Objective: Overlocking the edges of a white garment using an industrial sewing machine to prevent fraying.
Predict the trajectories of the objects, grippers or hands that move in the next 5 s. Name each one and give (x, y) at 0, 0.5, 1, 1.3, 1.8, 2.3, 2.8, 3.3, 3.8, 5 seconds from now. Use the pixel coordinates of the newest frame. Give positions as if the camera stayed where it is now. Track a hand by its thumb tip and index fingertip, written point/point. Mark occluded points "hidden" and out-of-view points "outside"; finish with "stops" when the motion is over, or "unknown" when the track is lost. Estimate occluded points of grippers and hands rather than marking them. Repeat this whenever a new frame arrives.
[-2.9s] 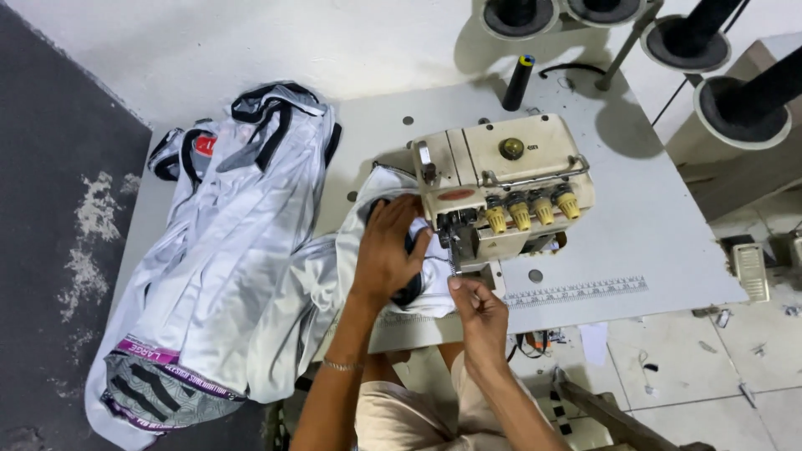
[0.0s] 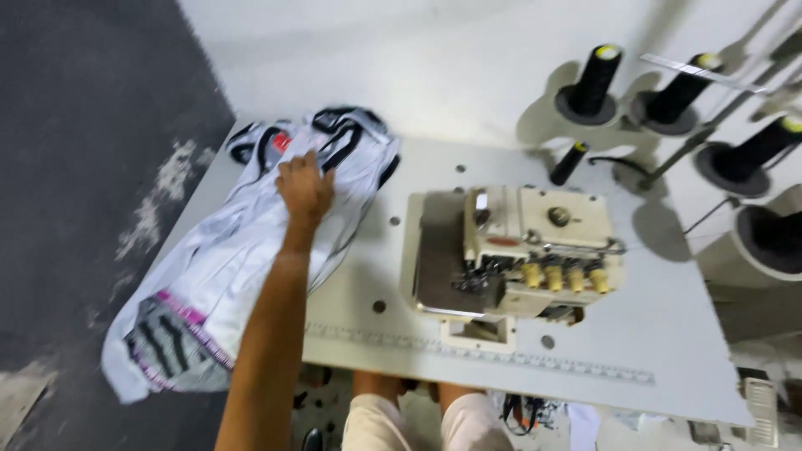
white jersey with black collar and purple hem: (261, 244) (285, 233) (302, 264) (309, 280) (313, 270) (318, 287) (314, 300) (352, 312) (358, 300) (342, 276)
left hand: (330, 175)/(318, 170) (310, 159)/(296, 151) (318, 276)/(324, 262) (328, 234)/(346, 219) (360, 250)/(379, 251) (352, 302)/(356, 308) (389, 318)/(413, 316) (403, 277)/(394, 270) (399, 264)/(398, 261) (450, 259)/(462, 250)

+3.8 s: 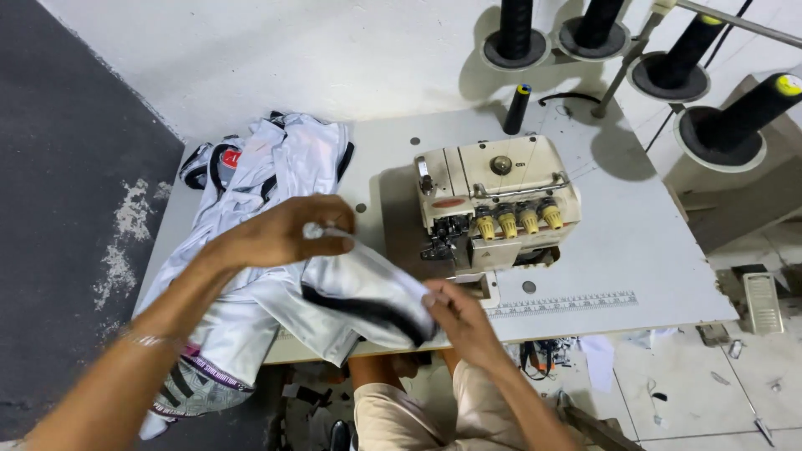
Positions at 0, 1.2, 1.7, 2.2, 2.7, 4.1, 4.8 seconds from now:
white jersey with black collar and purple hem: (313, 294) (301, 280) (299, 276) (300, 277) (298, 284) (299, 282) (313, 288)
left hand: (347, 252)/(348, 248) (411, 234)/(421, 222) (412, 232)/(418, 223) (413, 215)/(416, 206) (440, 271)/(428, 247) (419, 215)/(416, 194) (433, 265)/(435, 252)
right hand: (428, 301)/(418, 299) (458, 286)/(450, 299) (459, 289)/(450, 301) (453, 286)/(444, 296) (450, 308)/(448, 311) (449, 284)/(443, 288) (456, 331)/(451, 343)

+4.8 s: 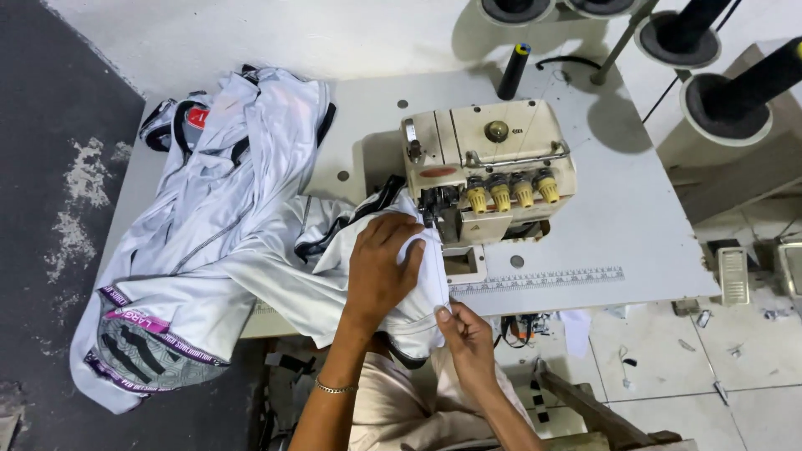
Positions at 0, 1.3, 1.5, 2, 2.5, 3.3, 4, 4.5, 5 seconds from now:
white jersey with black collar and purple hem: (288, 266) (281, 256) (281, 255) (281, 252) (315, 253) (300, 252) (300, 249) (298, 248) (295, 243)
left hand: (419, 243)/(422, 229) (412, 207)/(412, 196) (407, 200)/(410, 186) (356, 258)/(337, 237) (329, 173)/(321, 151) (431, 257)/(420, 233) (422, 236)/(416, 212) (419, 224)/(412, 204) (414, 213)/(407, 195)
right hand: (440, 312)/(435, 324) (437, 276)/(426, 286) (433, 268)/(432, 290) (450, 272)/(439, 281) (411, 308)/(428, 309) (444, 279)/(435, 286) (440, 260)/(434, 270) stops

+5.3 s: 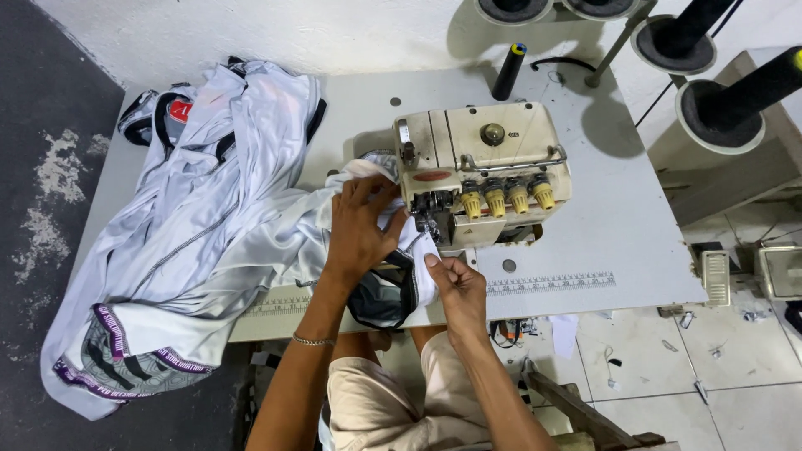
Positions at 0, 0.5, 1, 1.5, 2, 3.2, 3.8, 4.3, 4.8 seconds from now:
white jersey with black collar and purple hem: (282, 244) (279, 251) (282, 249) (283, 250) (277, 251) (282, 256) (278, 251) (278, 257) (280, 261)
left hand: (405, 210)/(402, 192) (396, 202)/(397, 194) (405, 239)/(411, 223) (399, 228)/(408, 218) (391, 187)/(388, 182) (406, 230)/(408, 217) (398, 194)/(395, 175) (344, 285)/(334, 279) (410, 246)/(406, 225)
right hand: (431, 260)/(428, 273) (414, 288)/(419, 285) (419, 295)/(428, 288) (420, 289)/(429, 286) (426, 268)/(424, 269) (424, 294)/(428, 298) (414, 274)/(421, 282) (423, 281)/(418, 282) (419, 285)/(420, 290)

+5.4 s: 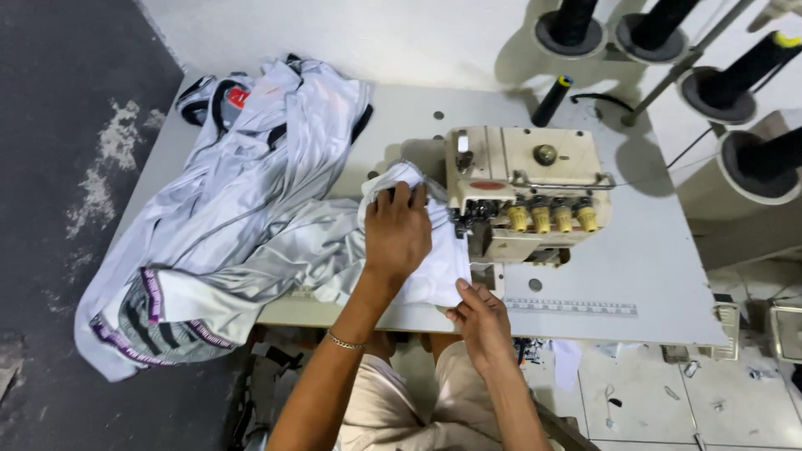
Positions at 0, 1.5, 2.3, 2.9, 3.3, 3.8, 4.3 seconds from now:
white jersey with black collar and purple hem: (313, 248) (326, 236) (344, 251) stops
left hand: (420, 214)/(421, 188) (447, 198)/(447, 192) (390, 177)/(388, 176) (455, 233)/(452, 211) (453, 229)/(451, 210) (452, 220)/(450, 188) (450, 213)/(439, 177)
right hand: (459, 285)/(458, 293) (462, 248)/(470, 253) (469, 246)/(468, 250) (466, 247)/(469, 258) (466, 246)/(469, 260) (480, 247)/(474, 264) (479, 263)/(470, 283)

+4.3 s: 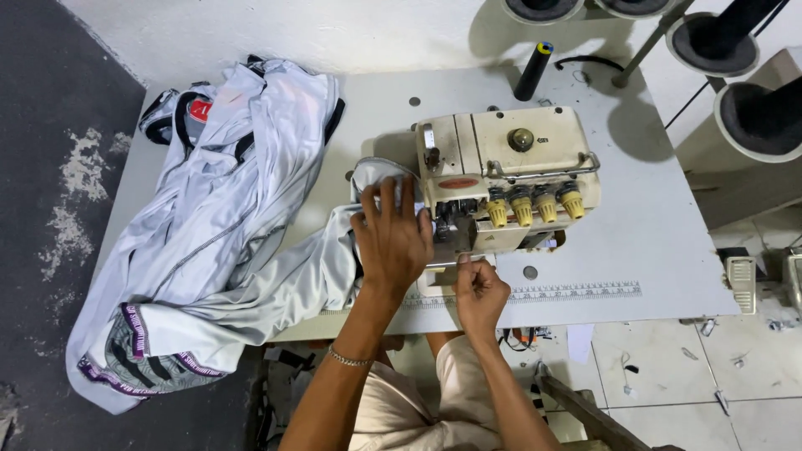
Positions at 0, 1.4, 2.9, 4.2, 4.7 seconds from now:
white jersey with black collar and purple hem: (311, 269) (292, 314) (308, 307) (312, 291) (316, 261)
left hand: (424, 214)/(407, 177) (405, 248)/(417, 220) (442, 281)/(442, 243) (285, 268)/(283, 232) (438, 270)/(437, 252)
right hand: (465, 259)/(457, 280) (434, 270)/(429, 273) (457, 275)/(446, 280) (452, 300)/(451, 318) (452, 321)/(446, 317)

